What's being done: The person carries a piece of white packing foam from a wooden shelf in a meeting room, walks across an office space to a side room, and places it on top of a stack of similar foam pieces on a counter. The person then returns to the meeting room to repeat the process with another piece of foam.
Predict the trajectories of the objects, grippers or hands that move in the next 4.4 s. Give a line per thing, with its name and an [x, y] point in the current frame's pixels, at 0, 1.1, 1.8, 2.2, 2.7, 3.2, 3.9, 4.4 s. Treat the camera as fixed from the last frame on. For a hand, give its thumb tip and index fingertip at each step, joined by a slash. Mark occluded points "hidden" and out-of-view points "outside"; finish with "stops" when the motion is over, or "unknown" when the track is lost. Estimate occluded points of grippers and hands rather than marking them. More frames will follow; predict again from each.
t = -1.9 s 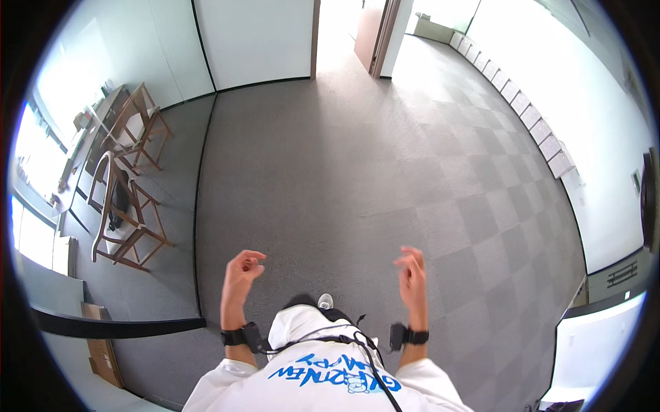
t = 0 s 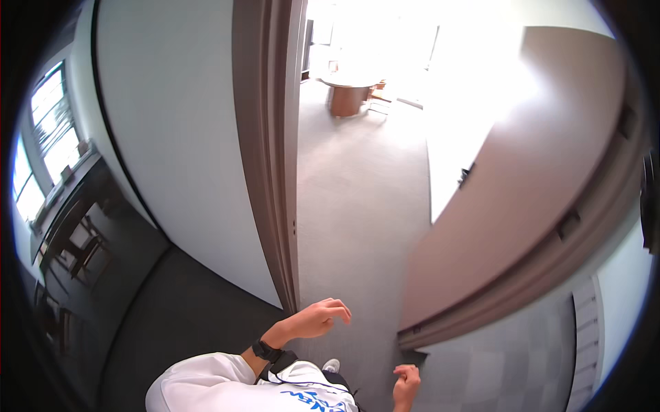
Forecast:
left hand: [326, 324]/[345, 326] [339, 115]/[342, 114] [325, 80]/[327, 80] [306, 76]/[307, 77] [297, 68]/[299, 69] [283, 65]/[284, 65] [281, 57]/[281, 57] [274, 47]/[273, 48]
right hand: [400, 379]/[395, 375] [377, 140]/[375, 141] [365, 107]/[364, 107] [335, 84]/[333, 85] [324, 79]/[322, 79] [307, 67]/[306, 67] [301, 62]/[299, 61] [282, 49]/[285, 45]

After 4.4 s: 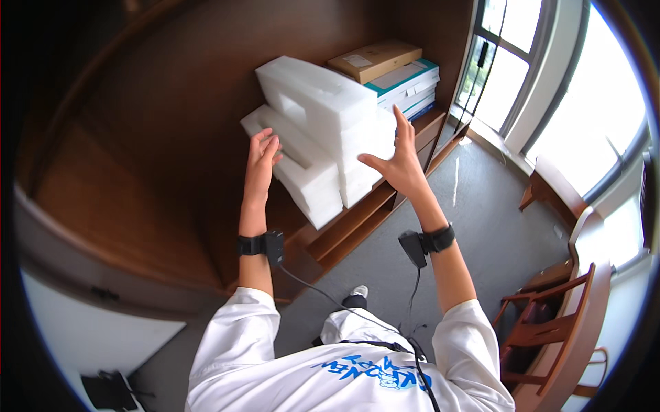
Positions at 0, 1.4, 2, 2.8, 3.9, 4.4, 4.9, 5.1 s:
white notched packing foam: [318, 103] outside hidden hidden hidden hidden hidden hidden
left hand: [276, 140]/[276, 132] outside unknown
right hand: [359, 158]/[394, 107] outside outside unknown

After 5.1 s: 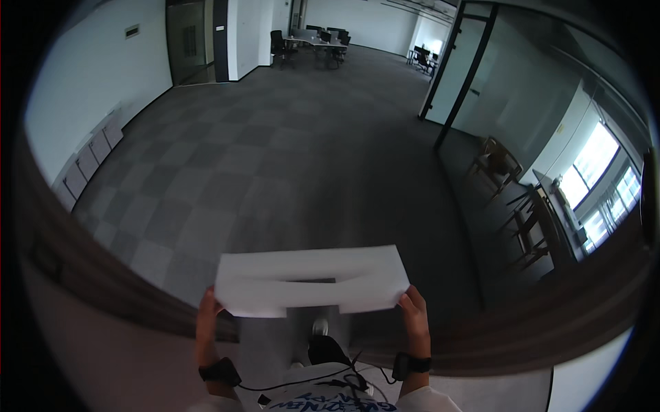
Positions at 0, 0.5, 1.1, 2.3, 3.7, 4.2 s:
white notched packing foam: [311, 280] [330, 155] [354, 93] [369, 71] [373, 50] [379, 53]
left hand: [205, 290]/[218, 284] [253, 157]/[257, 153] [317, 82]/[318, 86] [352, 66]/[349, 68] [360, 48]/[359, 48] [369, 48]/[368, 50]
right hand: [406, 292]/[397, 284] [395, 164]/[392, 160] [396, 109]/[395, 112] [390, 78]/[390, 80] [388, 54]/[387, 54] [390, 57]/[391, 58]

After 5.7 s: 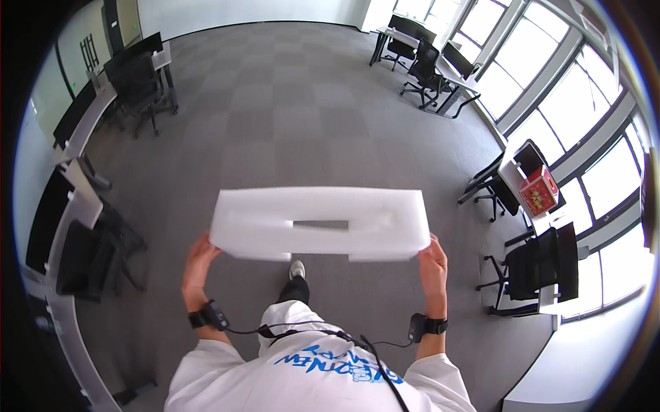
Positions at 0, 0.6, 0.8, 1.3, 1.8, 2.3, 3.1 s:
white notched packing foam: [321, 219] [355, 88] [350, 65] [356, 27] [342, 14] [345, 5] [352, 2]
left hand: [211, 240]/[214, 230] [299, 85]/[298, 87] [285, 62]/[283, 61] [319, 21]/[321, 25] [303, 14]/[304, 15] [319, 5]/[319, 8] [333, 0]/[333, 2]
right hand: [423, 248]/[418, 236] [403, 112]/[405, 109] [402, 73]/[401, 72] [391, 40]/[389, 40] [371, 17]/[371, 17] [369, 7]/[368, 9] [372, 5]/[371, 6]

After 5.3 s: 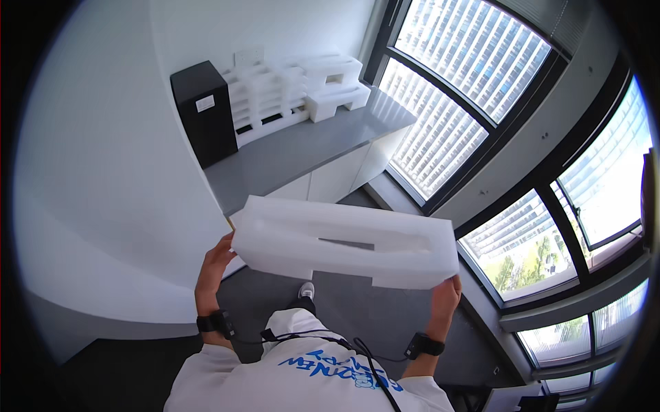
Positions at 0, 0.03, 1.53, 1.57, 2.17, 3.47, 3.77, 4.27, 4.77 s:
white notched packing foam: [345, 242] [350, 213] [339, 80] [339, 81] [340, 85] hidden hidden hidden hidden
left hand: [228, 237]/[237, 225] [233, 219]/[242, 209] [307, 85]/[304, 90] [307, 85]/[305, 91] [310, 87]/[301, 99] [309, 386]/[317, 380] outside unknown
right hand: [446, 263]/[443, 253] [449, 250]/[444, 242] [370, 85]/[369, 78] [370, 86]/[368, 79] [367, 90]/[366, 82] [247, 287]/[247, 287] outside outside unknown

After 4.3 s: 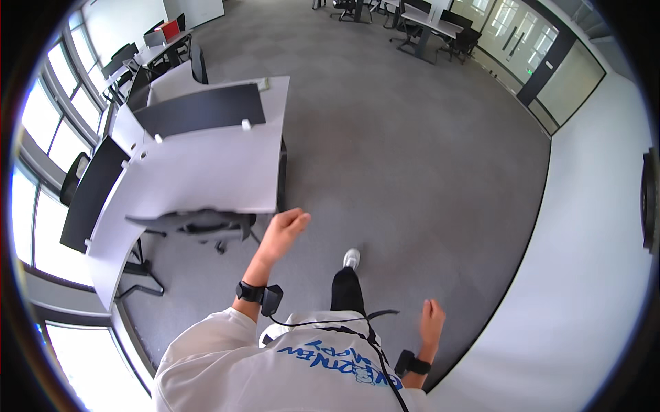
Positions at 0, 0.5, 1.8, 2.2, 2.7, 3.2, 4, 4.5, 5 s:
left hand: [304, 213]/[294, 228] [261, 104]/[266, 112] [269, 8]/[269, 9] outside/[267, 1] outside outside outside outside outside
right hand: [425, 299]/[427, 308] [374, 83]/[379, 88] [316, 10]/[317, 10] [308, 2]/[308, 3] outside outside outside outside outside

